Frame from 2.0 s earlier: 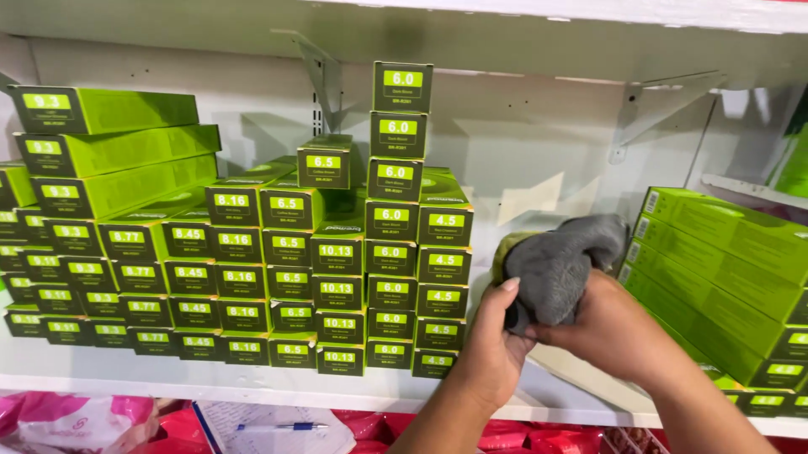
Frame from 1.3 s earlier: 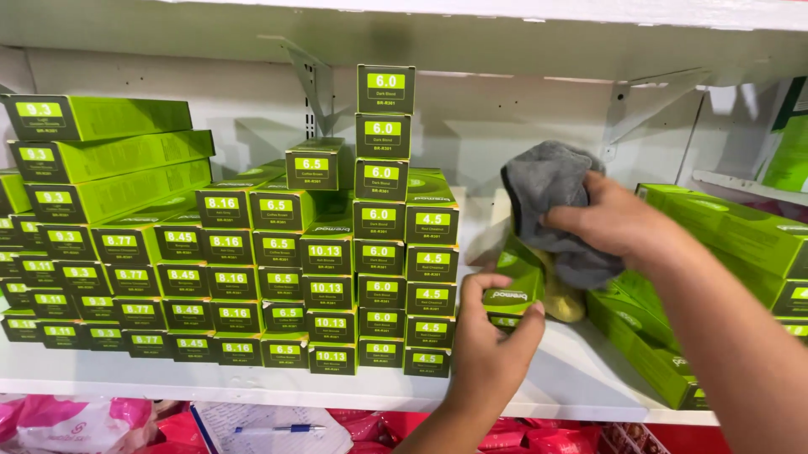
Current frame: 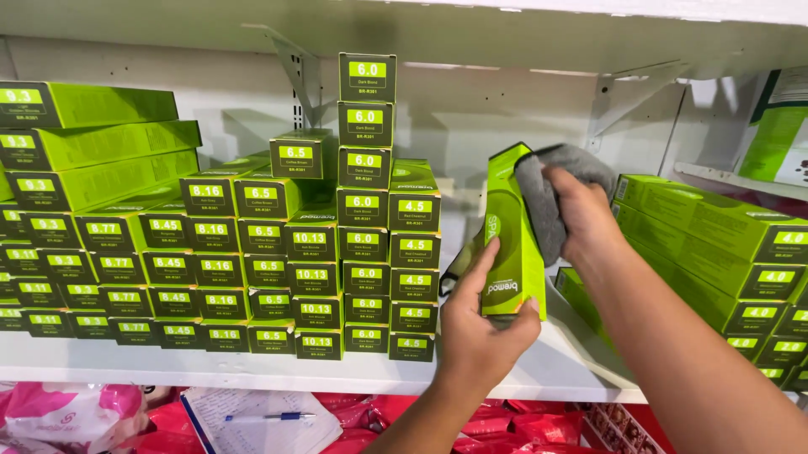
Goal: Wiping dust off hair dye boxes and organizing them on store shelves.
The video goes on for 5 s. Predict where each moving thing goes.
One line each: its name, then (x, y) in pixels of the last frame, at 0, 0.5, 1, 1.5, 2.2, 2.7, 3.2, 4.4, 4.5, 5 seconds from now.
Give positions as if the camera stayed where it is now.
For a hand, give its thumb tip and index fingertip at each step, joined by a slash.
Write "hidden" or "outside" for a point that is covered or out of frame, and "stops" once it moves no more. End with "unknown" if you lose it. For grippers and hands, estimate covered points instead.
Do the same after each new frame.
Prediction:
gray and yellow cleaning cloth: (555, 195) (528, 205) (478, 305) stops
green 4.5 hair dye box: (511, 233) (496, 214) (494, 215) (583, 252) (625, 311) (622, 321) (636, 313) stops
green 4.5 hair dye box: (414, 197) (414, 197) (414, 197) (414, 197) (414, 197) (414, 197) (414, 197) (436, 226) (452, 225) (477, 202)
left hand: (537, 308)/(502, 243) (542, 284)/(486, 219) (561, 263)/(487, 207) (635, 293)/(569, 243) (606, 313)/(595, 283) (596, 322)/(571, 290) (438, 307)/(435, 246) (449, 308)/(401, 240) (455, 305)/(425, 246) (564, 274)/(479, 193)
right hand: (547, 168)/(531, 176) (492, 249)/(485, 239) (548, 262)/(527, 247) (634, 287)/(590, 258) (605, 299)/(567, 283) (590, 292)/(559, 277) (443, 246)/(439, 168) (427, 300)/(472, 237) (435, 308)/(489, 240) (515, 328)/(535, 201)

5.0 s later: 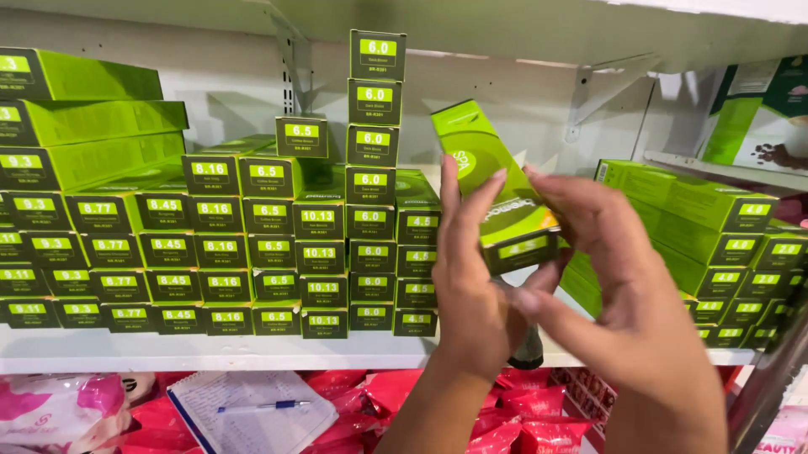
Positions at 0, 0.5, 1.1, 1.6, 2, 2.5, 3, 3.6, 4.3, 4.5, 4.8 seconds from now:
gray and yellow cleaning cloth: (525, 343) (522, 355) (570, 226) (504, 179) (490, 191) (532, 185) (555, 233) (554, 258) (530, 233) (527, 250) (505, 329)
green 4.5 hair dye box: (492, 189) (489, 203) (508, 215) (517, 254) (512, 265) (524, 239) (525, 226) (494, 215) (475, 220) (472, 223) (485, 205)
left hand: (562, 253)/(492, 182) (537, 273)/(480, 199) (541, 295)/(474, 188) (538, 310)/(486, 198) (529, 327)/(492, 207) (562, 306)/(530, 268) (510, 241)/(524, 223) (498, 235)/(490, 198) (506, 238)/(472, 214) (498, 242)/(461, 215) (509, 223)/(471, 182)
right hand: (526, 299)/(543, 188) (483, 336)/(462, 298) (604, 210)/(602, 182) (518, 199)/(503, 172) (508, 204)/(492, 179) (573, 187)/(546, 178) (573, 231)/(562, 203) (588, 249)/(577, 220) (533, 262)/(546, 232) (554, 245)/(557, 223) (493, 265)/(498, 240)

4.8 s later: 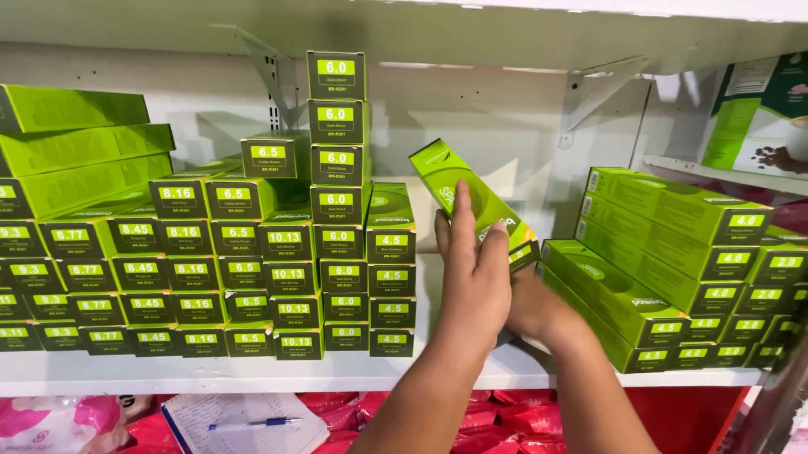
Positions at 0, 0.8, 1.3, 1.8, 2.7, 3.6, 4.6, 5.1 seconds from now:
gray and yellow cleaning cloth: (505, 335) (492, 283) (492, 283) (492, 283) (492, 283) (492, 283) (492, 283) (431, 269)
green 4.5 hair dye box: (473, 206) (609, 246) (649, 258) (649, 259) (584, 256) stops
green 4.5 hair dye box: (390, 224) (390, 224) (390, 224) (390, 224) (390, 224) (406, 225) (474, 237) (471, 222)
left hand: (498, 224)/(459, 182) (666, 264)/(592, 215) (654, 313)/(616, 219) (679, 349)/(604, 216) (468, 344)/(476, 270) (386, 305)/(365, 254) (455, 235)/(462, 214) (445, 229)/(463, 210)
right hand: (491, 268)/(496, 241) (758, 312)/(756, 273) (756, 320)/(762, 278) (757, 331)/(739, 266) (451, 229)/(441, 188) (387, 258)/(405, 217) (534, 234)/(535, 211) (491, 324)/(475, 290)

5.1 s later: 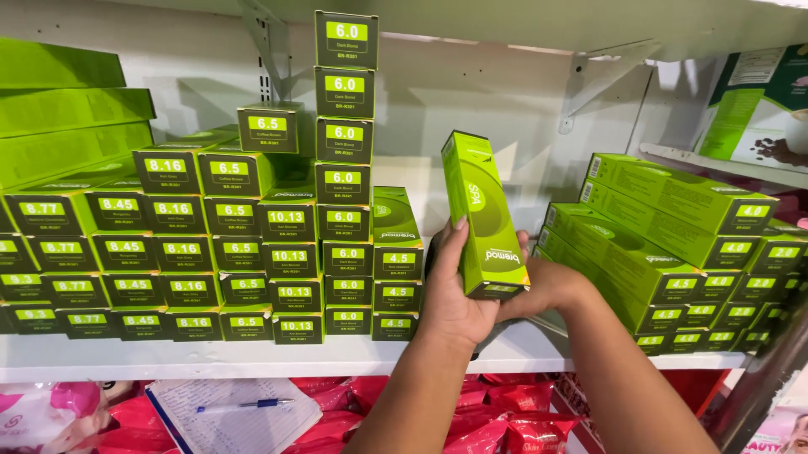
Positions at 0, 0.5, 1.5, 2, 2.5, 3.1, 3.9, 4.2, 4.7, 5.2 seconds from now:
gray and yellow cleaning cloth: (436, 259) (555, 210) (502, 205) (506, 204) (503, 279) (494, 263) (505, 202) (482, 193) (433, 247) (437, 250)
green 4.5 hair dye box: (484, 214) (484, 222) (490, 266) (490, 261) (454, 257) (451, 244) (476, 212) (483, 212) (486, 212) (526, 191)
left hand: (464, 223)/(479, 203) (455, 228)/(456, 192) (473, 245)/(468, 221) (474, 247)/(473, 223) (447, 254)/(486, 238) (445, 249)/(492, 234) (458, 225)/(481, 222) (458, 221)/(494, 245) (469, 230)/(446, 191) (544, 197)/(455, 161)
right hand: (495, 314)/(479, 281) (541, 219)/(586, 180) (466, 188)/(484, 177) (490, 174)/(504, 171) (481, 306)/(482, 245) (469, 285)/(492, 217) (483, 179)/(493, 161) (513, 130)/(484, 134) (485, 185)/(478, 165) (622, 213)/(585, 172)

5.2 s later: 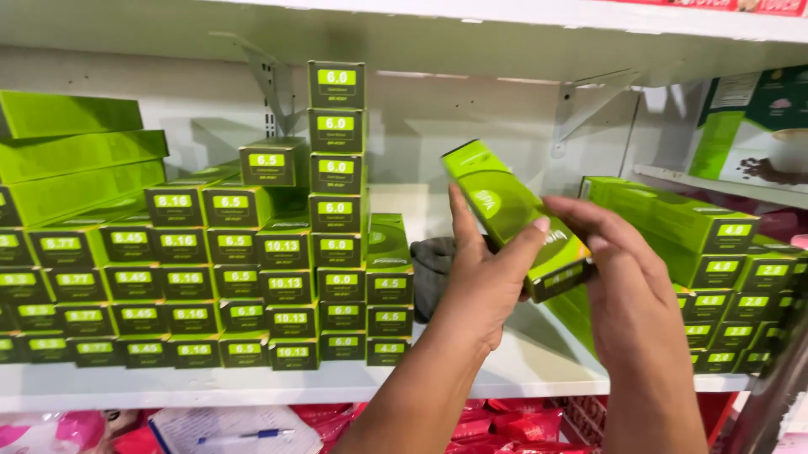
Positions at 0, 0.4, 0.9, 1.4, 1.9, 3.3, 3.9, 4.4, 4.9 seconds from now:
green 4.5 hair dye box: (515, 221) (600, 211) (624, 247) (641, 239) (642, 240) (629, 246) stops
green 4.5 hair dye box: (389, 261) (389, 261) (389, 261) (389, 261) (389, 261) (389, 261) (385, 280) (390, 260) (425, 216)
left hand: (533, 225)/(449, 193) (622, 206)/(525, 197) (589, 241)/(560, 224) (595, 221)/(547, 196) (611, 230)/(575, 204) (489, 339)/(440, 245) (389, 361)/(358, 290) (408, 350)/(379, 283) (435, 245)/(378, 199)
right hand: (606, 240)/(570, 202) (609, 273)/(649, 191) (631, 297)/(673, 240) (702, 225)/(679, 205) (672, 252)/(662, 202) (484, 287)/(465, 259) (391, 353)/(372, 241) (396, 308)/(399, 248) (433, 286)/(456, 211)

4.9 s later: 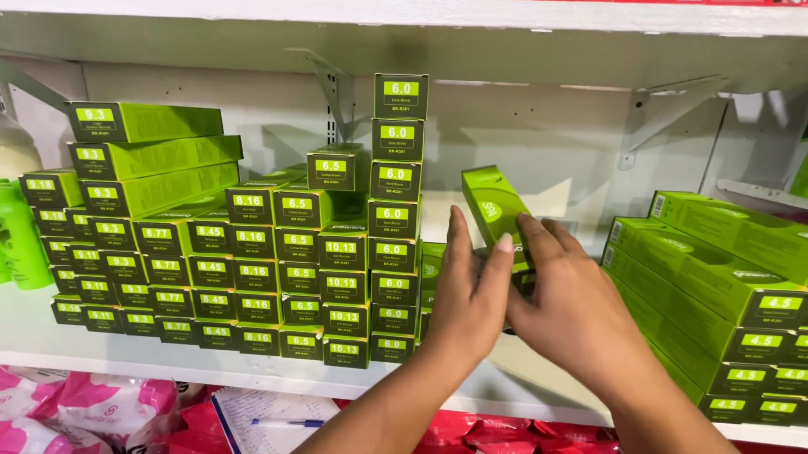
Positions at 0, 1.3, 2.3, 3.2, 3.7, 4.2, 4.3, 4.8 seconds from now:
gray and yellow cleaning cloth: hidden (590, 189) (546, 207) (611, 203) (590, 228) (549, 193) (556, 186) (573, 205)
green 4.5 hair dye box: (500, 221) (540, 209) (519, 192) (570, 216) (550, 224) (546, 251) (552, 253) (547, 235)
left hand: (510, 247)/(458, 203) (543, 202)/(506, 182) (501, 201)/(514, 178) (573, 233)/(565, 206) (528, 215)/(518, 188) (534, 223)/(510, 203) (537, 225)/(513, 210) (525, 210)/(523, 195)
right hand: (505, 284)/(530, 218) (612, 198)/(618, 165) (541, 225)/(532, 197) (598, 166)/(609, 169) (572, 192)/(568, 195) (549, 203)/(546, 175) (547, 200)/(550, 173) (569, 199)/(568, 194)

